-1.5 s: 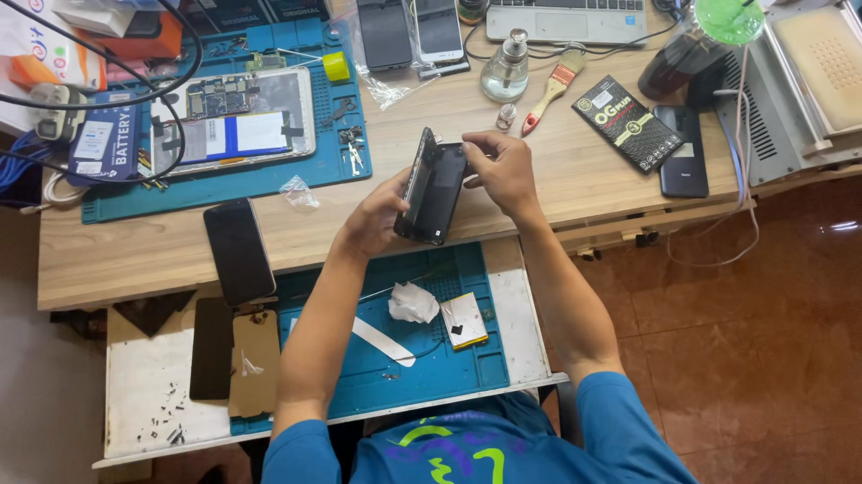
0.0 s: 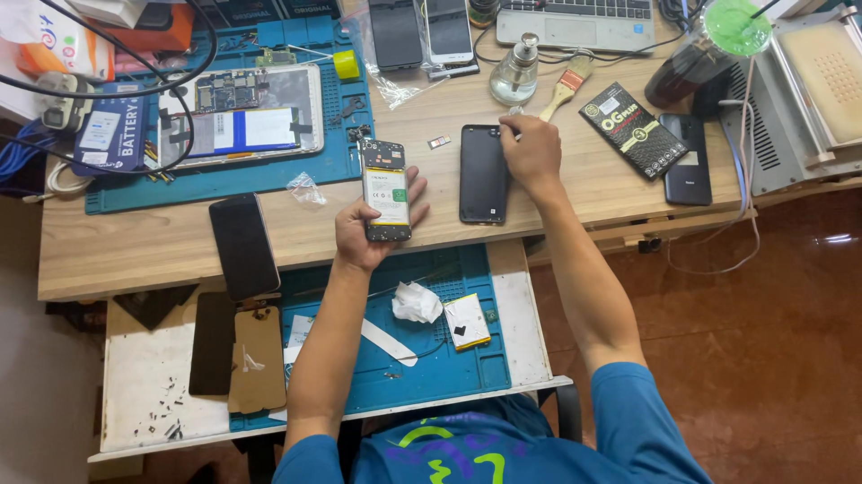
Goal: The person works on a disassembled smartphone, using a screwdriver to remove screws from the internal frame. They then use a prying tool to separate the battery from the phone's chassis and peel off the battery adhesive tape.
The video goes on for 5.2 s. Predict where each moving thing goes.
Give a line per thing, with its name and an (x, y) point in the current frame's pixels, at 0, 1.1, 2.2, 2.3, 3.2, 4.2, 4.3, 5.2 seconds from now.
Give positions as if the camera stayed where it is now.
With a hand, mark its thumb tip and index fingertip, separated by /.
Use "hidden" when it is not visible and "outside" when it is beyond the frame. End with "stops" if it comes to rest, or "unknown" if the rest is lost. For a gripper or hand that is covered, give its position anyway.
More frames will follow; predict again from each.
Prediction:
left hand: (376, 219)/(393, 166) (379, 206)/(395, 169) (371, 192)/(394, 169) (370, 193)/(393, 169) (372, 190)/(393, 167) (372, 192)/(394, 167) (372, 191)/(393, 167) (347, 179)/(384, 164)
right hand: (507, 126)/(500, 120) (522, 106)/(547, 94) (470, 152)/(463, 142) (470, 154)/(465, 144) (438, 149)/(434, 144) (463, 139)/(464, 139) (443, 126)/(442, 124) (447, 134)/(445, 128)

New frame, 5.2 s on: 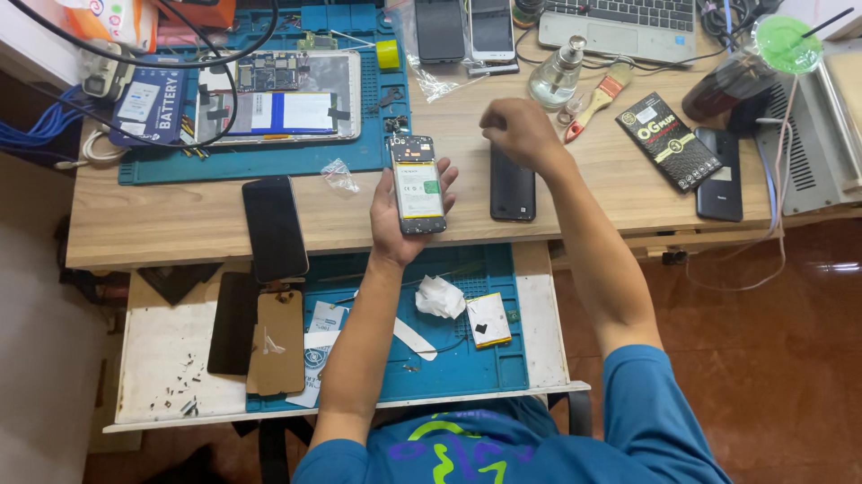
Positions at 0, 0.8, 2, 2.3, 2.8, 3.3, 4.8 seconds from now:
opened smartphone with exposed battery: (418, 186) (399, 199) (482, 221) (480, 215) (509, 191) (539, 163) (478, 212)
black phone back cover: (512, 179) (513, 173) (499, 123) stops
small precision screwdriver: hidden hidden hidden hidden (381, 245) hidden (471, 181)
left hand: (389, 167)/(422, 156) (372, 195)/(390, 169) (450, 252)/(441, 198) (450, 245)/(440, 195) (379, 241)/(370, 209) (408, 307)/(402, 296) (463, 235)/(451, 192)
right hand: (487, 131)/(486, 124) (505, 224)/(503, 207) (506, 244)/(504, 215) (507, 237)/(501, 208) (532, 215)/(536, 184) (396, 213)/(396, 215) (481, 184)/(482, 180)

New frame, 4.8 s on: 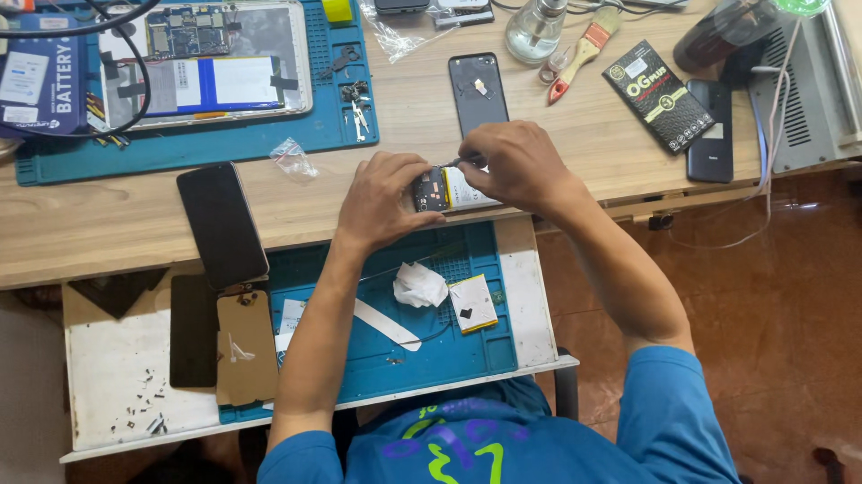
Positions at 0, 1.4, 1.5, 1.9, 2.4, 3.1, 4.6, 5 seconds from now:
left hand: (446, 218)/(430, 169) (450, 217)/(432, 170) (449, 217)/(431, 169) (449, 216)/(431, 169) (449, 217)/(432, 168) (451, 209)/(432, 169) (431, 188)/(424, 164) (417, 180)/(418, 159)
right hand: (463, 160)/(464, 156) (447, 160)/(435, 130) (448, 148)/(444, 139) (446, 154)/(451, 138) (442, 146)/(442, 126) (451, 164)/(433, 130) (456, 156)/(458, 151) (452, 153)/(453, 152)

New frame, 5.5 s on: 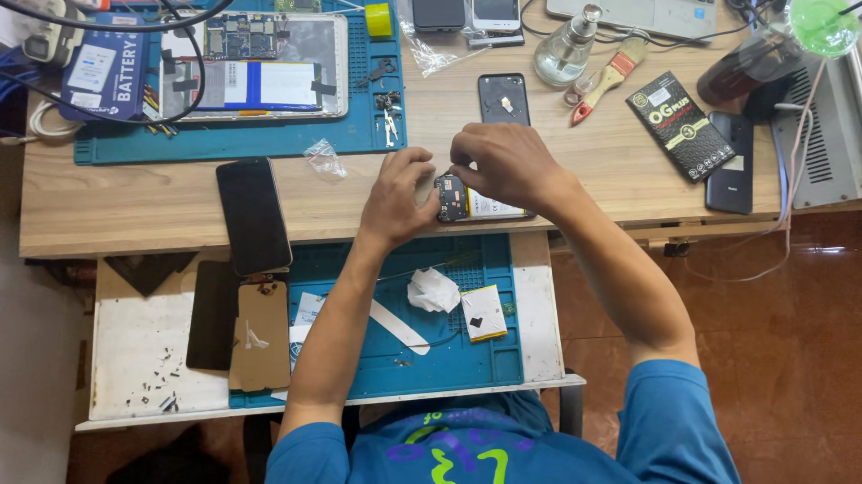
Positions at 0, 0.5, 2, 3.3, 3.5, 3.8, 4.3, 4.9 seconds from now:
left hand: (435, 191)/(433, 172) (436, 191)/(436, 179) (464, 215)/(442, 179) (466, 216)/(443, 178) (466, 215)/(443, 179) (464, 216)/(440, 177) (456, 199)/(436, 170) (444, 193)/(436, 173)
right hand: (458, 165)/(459, 163) (457, 165)/(460, 164) (448, 171)/(428, 141) (449, 165)/(438, 148) (446, 167)/(444, 147) (454, 170)/(439, 152) (459, 168)/(454, 158) (462, 167)/(463, 164)

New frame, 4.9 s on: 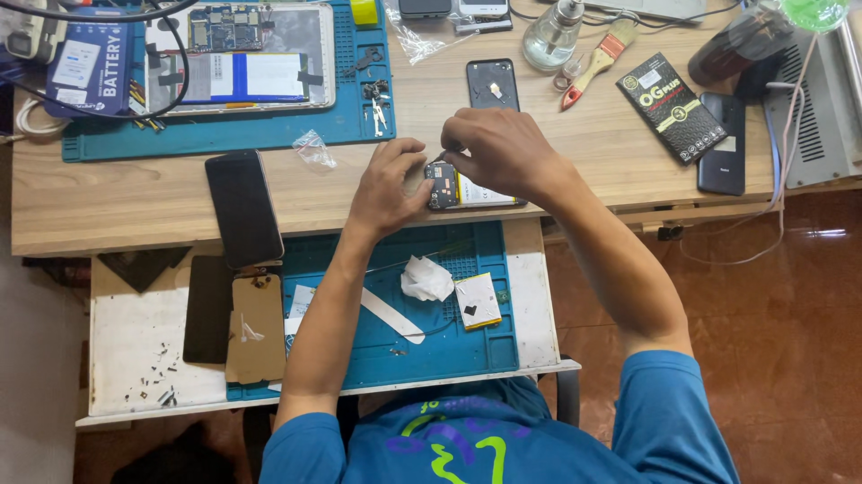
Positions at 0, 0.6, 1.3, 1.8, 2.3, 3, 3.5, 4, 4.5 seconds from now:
left hand: (434, 181)/(426, 161) (423, 183)/(426, 164) (426, 186)/(428, 163) (454, 206)/(436, 163) stops
right hand: (450, 153)/(451, 150) (450, 154)/(450, 150) (457, 166)/(454, 162) (445, 164)/(425, 153) (438, 173)/(425, 145) (447, 172)/(425, 143) (445, 174)/(438, 153) (451, 162)/(434, 152) (444, 161)/(446, 159)

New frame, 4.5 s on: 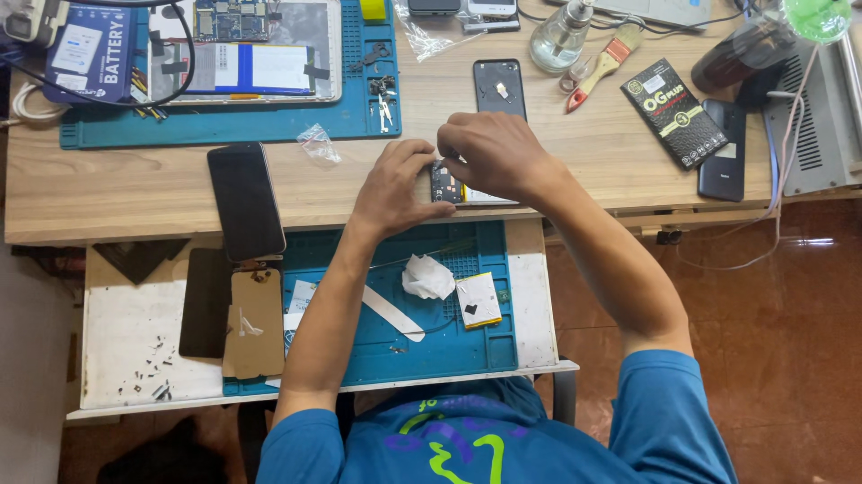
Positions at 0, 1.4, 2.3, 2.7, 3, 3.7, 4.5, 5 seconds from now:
small precision screwdriver: (442, 160) (439, 154) (440, 154) (442, 155) (444, 156) (467, 169) hidden hidden
right hand: (451, 158)/(453, 156) (440, 162)/(435, 141) (444, 157)/(431, 139) (448, 160)/(431, 147) (442, 167)/(431, 140) (477, 167)/(480, 166) (470, 161)/(476, 161) (468, 165)/(474, 160)

